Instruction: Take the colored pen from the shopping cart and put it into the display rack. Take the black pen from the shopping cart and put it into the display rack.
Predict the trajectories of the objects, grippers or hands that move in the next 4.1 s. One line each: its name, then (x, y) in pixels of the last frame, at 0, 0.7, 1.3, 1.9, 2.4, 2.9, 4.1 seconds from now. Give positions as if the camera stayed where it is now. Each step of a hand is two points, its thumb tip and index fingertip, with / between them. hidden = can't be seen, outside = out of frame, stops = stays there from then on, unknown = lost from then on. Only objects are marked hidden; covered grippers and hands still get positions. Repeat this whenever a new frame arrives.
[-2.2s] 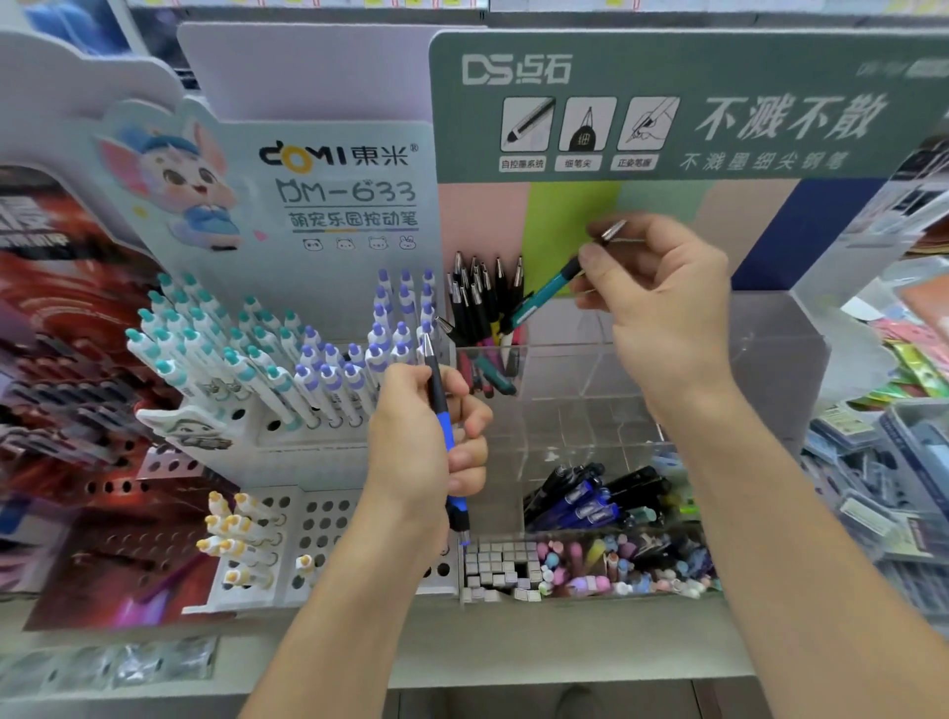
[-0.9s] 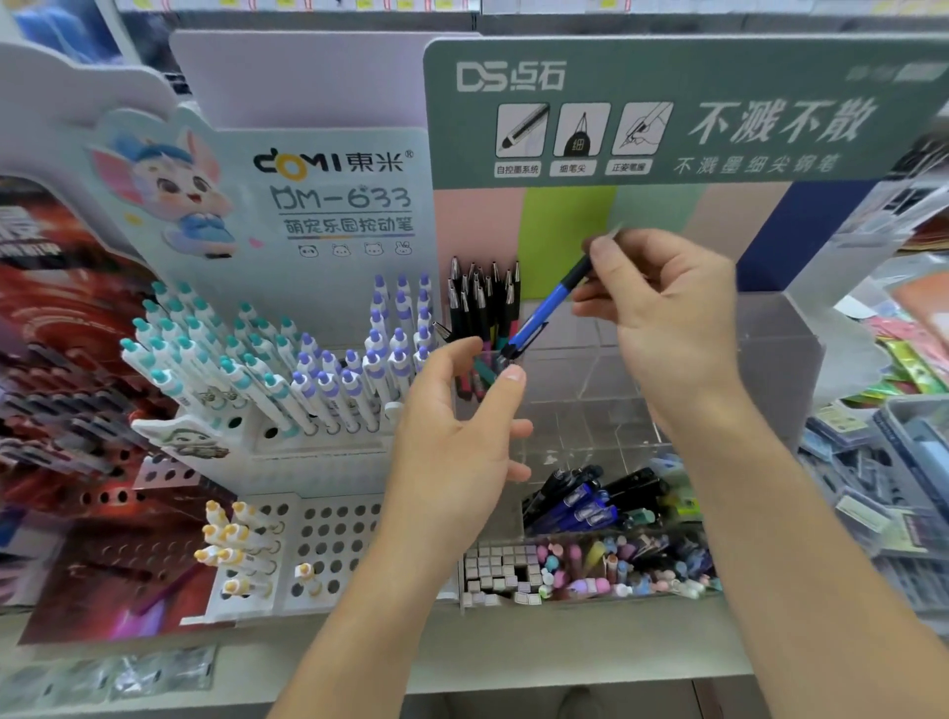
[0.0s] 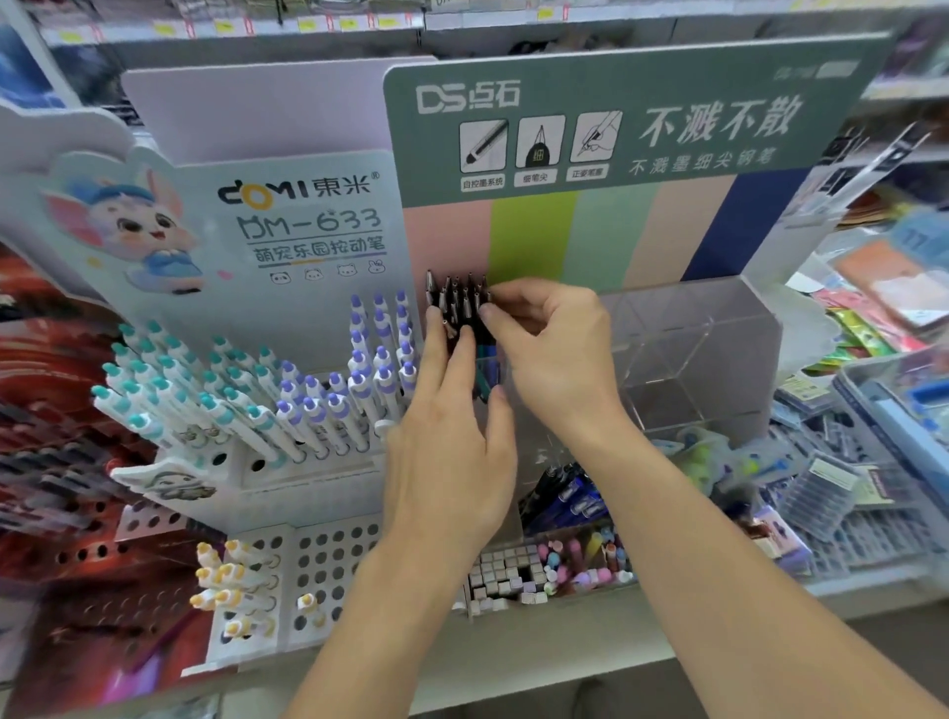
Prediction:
left hand: (506, 379)/(468, 303) outside outside outside outside outside outside
right hand: (487, 305)/(482, 296) outside outside outside outside outside outside

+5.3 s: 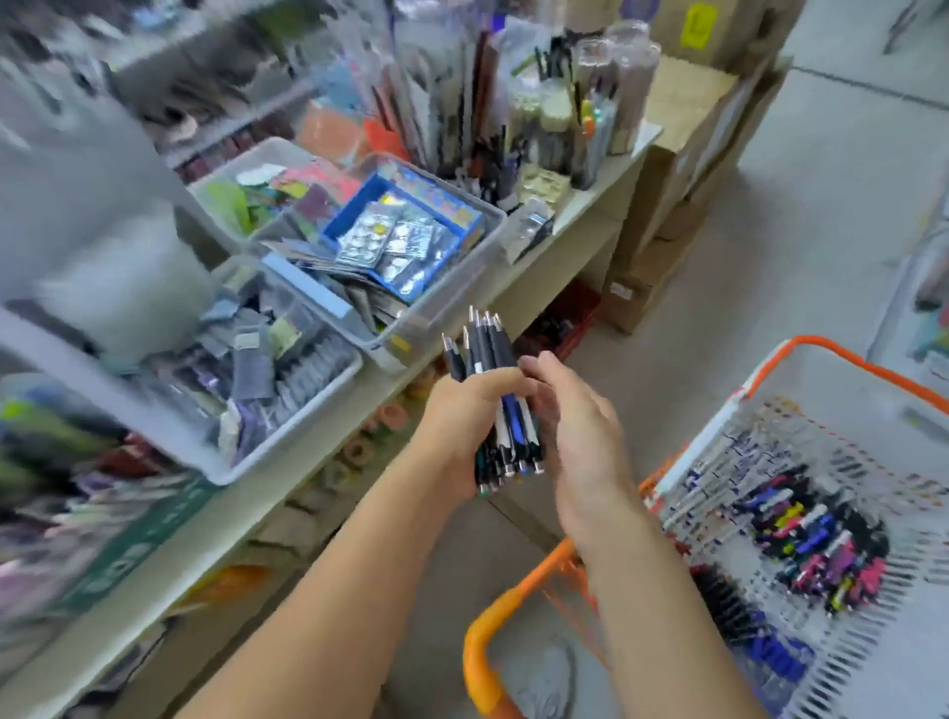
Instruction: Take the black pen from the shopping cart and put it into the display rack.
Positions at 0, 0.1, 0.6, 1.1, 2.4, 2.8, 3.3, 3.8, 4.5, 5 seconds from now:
bunch of colored pens: (497, 400) (396, 405) outside outside outside outside outside outside outside outside
left hand: (538, 394)/(538, 392) (422, 397)/(429, 395) outside outside outside outside outside outside outside outside
right hand: (536, 360)/(506, 366) (394, 347)/(377, 351) outside outside outside outside outside outside outside outside

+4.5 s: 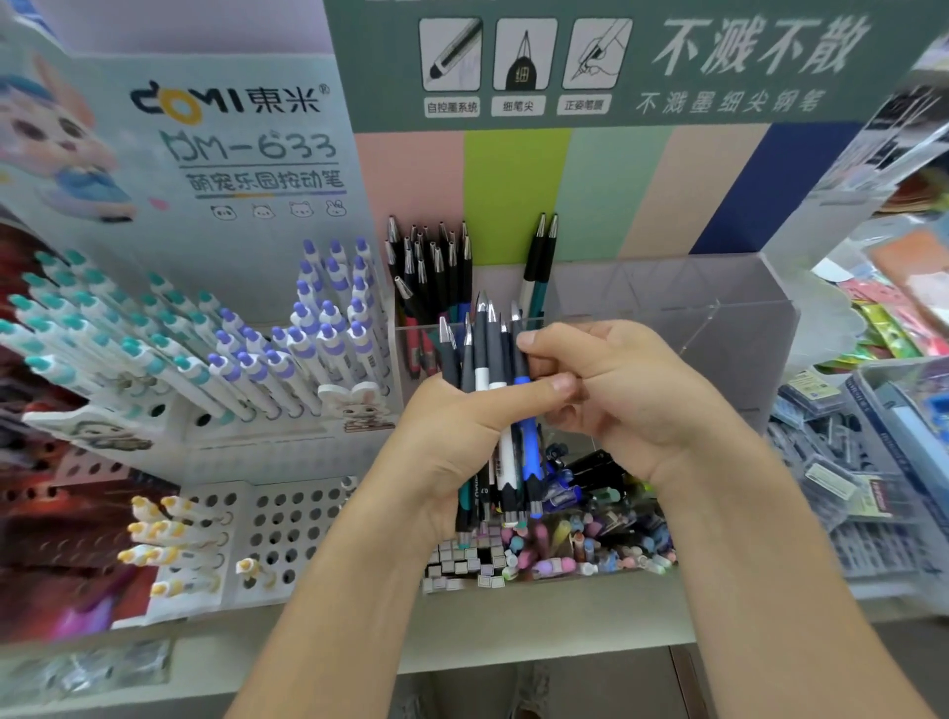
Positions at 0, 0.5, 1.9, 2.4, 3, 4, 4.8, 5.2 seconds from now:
bunch of colored pens: (486, 418) (467, 414) (459, 411) (451, 404) (466, 406) (464, 392) (481, 396) (501, 392)
blue pen with black grip: (526, 415) (593, 252) (499, 273) stops
white pen with black grip: hidden hidden (535, 333) (507, 272) (502, 283) (502, 275) hidden hidden
teal pen with black grip: hidden hidden (483, 404) (474, 399) (493, 401) (581, 260) (538, 287) hidden
teal pen with black grip: hidden hidden hidden hidden hidden (498, 382) (509, 387) (530, 394)
left hand: (588, 388)/(560, 389) (547, 362)/(515, 365) (514, 325)/(532, 361) (500, 323)/(492, 351) (524, 324)/(515, 350) (522, 323)/(522, 339) (537, 332)/(534, 356) (568, 345)/(565, 362)
right hand: (514, 344)/(529, 367) (636, 219)/(635, 209) (558, 282)/(552, 293) (511, 253)/(514, 232) (499, 260)/(511, 262) (647, 206)/(633, 211) (551, 238)/(569, 247) (523, 315)/(528, 321)

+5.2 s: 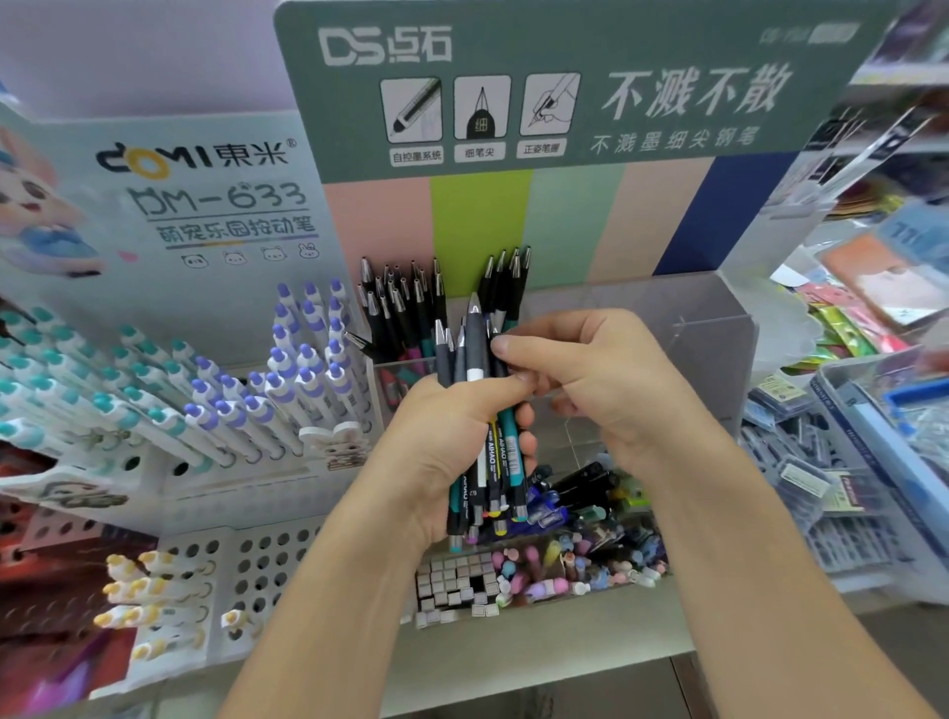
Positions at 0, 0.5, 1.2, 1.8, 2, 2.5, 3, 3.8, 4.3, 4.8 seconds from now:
bunch of colored pens: (480, 422) (447, 422) (446, 427) (466, 433) (466, 427) (443, 437) (448, 436) (461, 444) (431, 436) (440, 439)
teal pen with black grip: (509, 422) (528, 319) (497, 316) hidden hidden hidden hidden hidden hidden hidden
yellow pen with black grip: hidden (482, 423) (472, 424) (495, 427) (504, 421) (513, 288) (482, 331) (474, 339) (468, 345) (468, 345)
white pen with black grip: hidden hidden hidden hidden hidden hidden (453, 425) (506, 374) (478, 275) (454, 301)
yellow pen with black grip: hidden hidden hidden hidden hidden hidden hidden (469, 440) (441, 437) (452, 439)
left hand: (541, 373)/(540, 389) (493, 348)/(521, 374) (487, 390)/(499, 395) (513, 384)/(521, 384) (521, 376)/(538, 382) (487, 381)/(474, 395) (514, 379)/(489, 403) (492, 333)/(517, 379) (445, 345)/(448, 376) (470, 345)/(434, 377)
right hand: (496, 347)/(502, 351) (553, 256)/(557, 263) (498, 276)/(503, 261) (478, 318)/(491, 343) (485, 347)/(486, 356) (538, 244)/(543, 228) (484, 285)/(516, 294) (522, 271)/(523, 289) (493, 230)/(503, 210) (467, 273)/(470, 283)

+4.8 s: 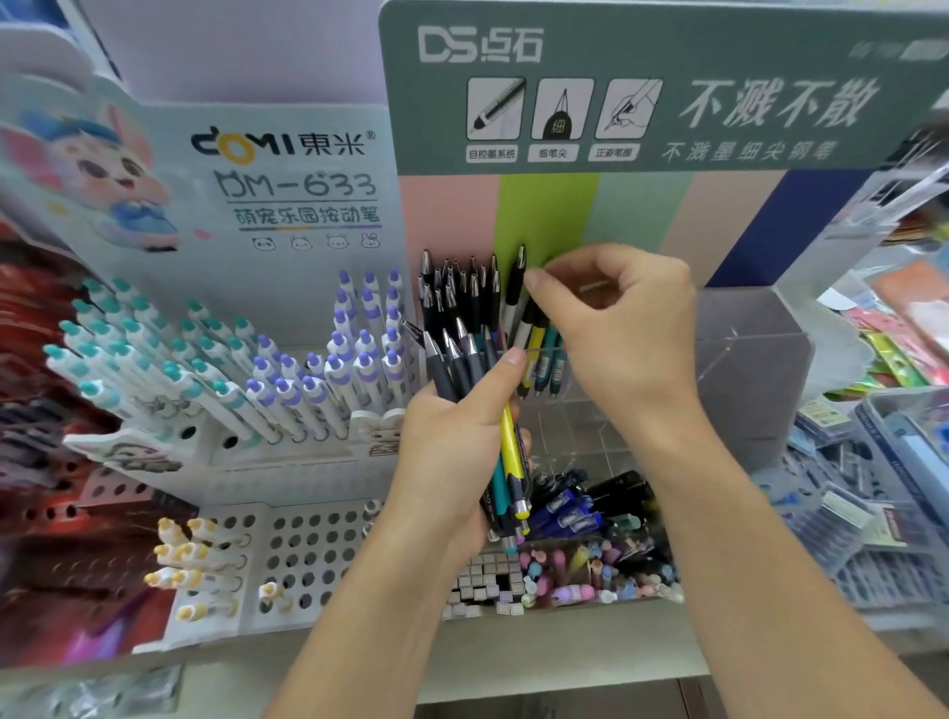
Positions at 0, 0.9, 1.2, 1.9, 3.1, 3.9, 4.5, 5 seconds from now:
bunch of colored pens: (486, 433) (482, 436) (478, 438) (512, 434) (485, 437) (476, 441) (480, 436) (516, 423)
yellow pen with black grip: (507, 433) (546, 286) (515, 302) (519, 304) (519, 304) (519, 304) (519, 304) hidden
teal pen with black grip: hidden (496, 448) (493, 445) (530, 438) (526, 320) (524, 324) (524, 324) hidden
white pen with black grip: hidden hidden hidden hidden (502, 422) (620, 271) (532, 328) hidden
purple pen with black grip: hidden hidden hidden hidden (487, 459) (483, 456) (491, 448) (525, 434)
left hand: (529, 342)/(480, 373) (517, 343)/(509, 377) (520, 349)/(508, 377) (577, 393)/(560, 386) (514, 351)/(516, 375) (506, 348)/(516, 382) (506, 349)/(517, 365) (581, 382)/(568, 387)
right hand: (530, 271)/(533, 281) (574, 244)/(575, 234) (516, 300)/(518, 277) (516, 362)/(522, 371) (539, 280)/(542, 283) (671, 232)/(672, 243) (541, 301)/(547, 289) (533, 358)/(536, 364)

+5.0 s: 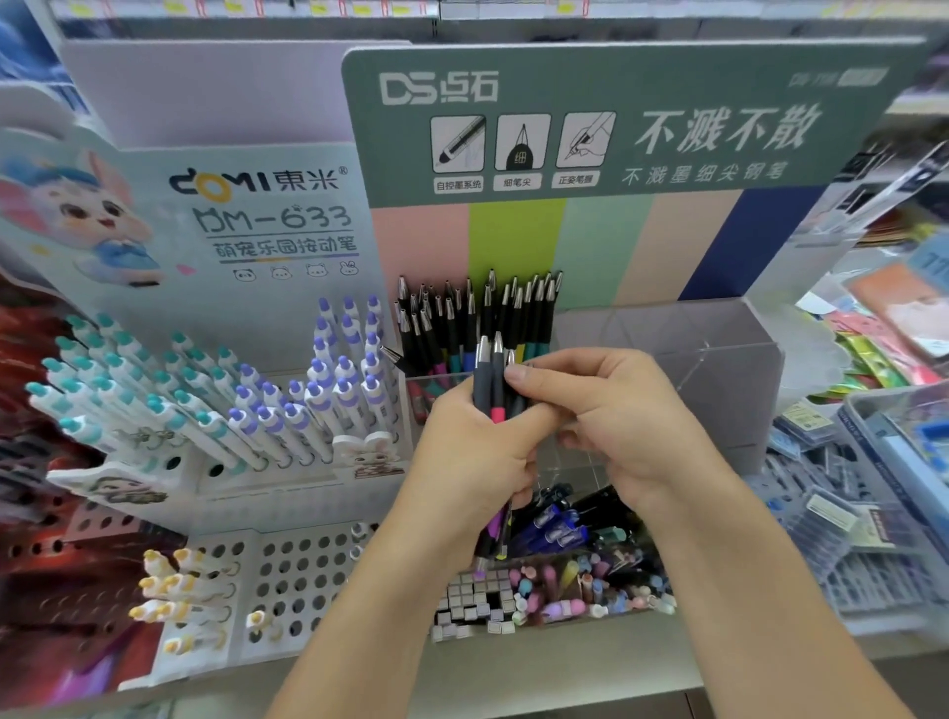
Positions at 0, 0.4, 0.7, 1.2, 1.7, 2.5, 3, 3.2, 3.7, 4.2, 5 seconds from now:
bunch of colored pens: (492, 442) (471, 453) (459, 456) (468, 450) (487, 443) (452, 455) (466, 446) (484, 439) (456, 444) (451, 451) (486, 464)
purple pen with black grip: (501, 452) (564, 343) (554, 319) (520, 353) (519, 353) (517, 354) (517, 354) (517, 354) (517, 354) (517, 354) hidden
yellow pen with black grip: hidden hidden (474, 456) (483, 443) (515, 444) (564, 305) (530, 349) (530, 349) (530, 349) (530, 349) hidden
pink pen with black grip: hidden hidden (463, 449) hidden hidden (462, 436) (480, 417) (501, 406) (602, 309) (548, 334) (549, 327)
left hand: (553, 399)/(542, 405) (500, 356)/(508, 414) (468, 392)/(501, 391) (490, 374)/(503, 385) (532, 365)/(549, 385) (469, 394)/(507, 380) (485, 359)/(515, 387) (501, 353)/(533, 391) (476, 349)/(523, 387) (469, 383)/(471, 404) (519, 384)/(566, 419)
right hand: (505, 378)/(510, 383) (621, 281)/(620, 278) (577, 265)/(584, 246) (519, 304)/(536, 293) (526, 363)/(514, 372) (603, 246)/(590, 241) (545, 305)/(550, 299) (529, 322)/(520, 363) (658, 270)/(638, 267) (550, 290)/(550, 265) (542, 358)/(519, 375)

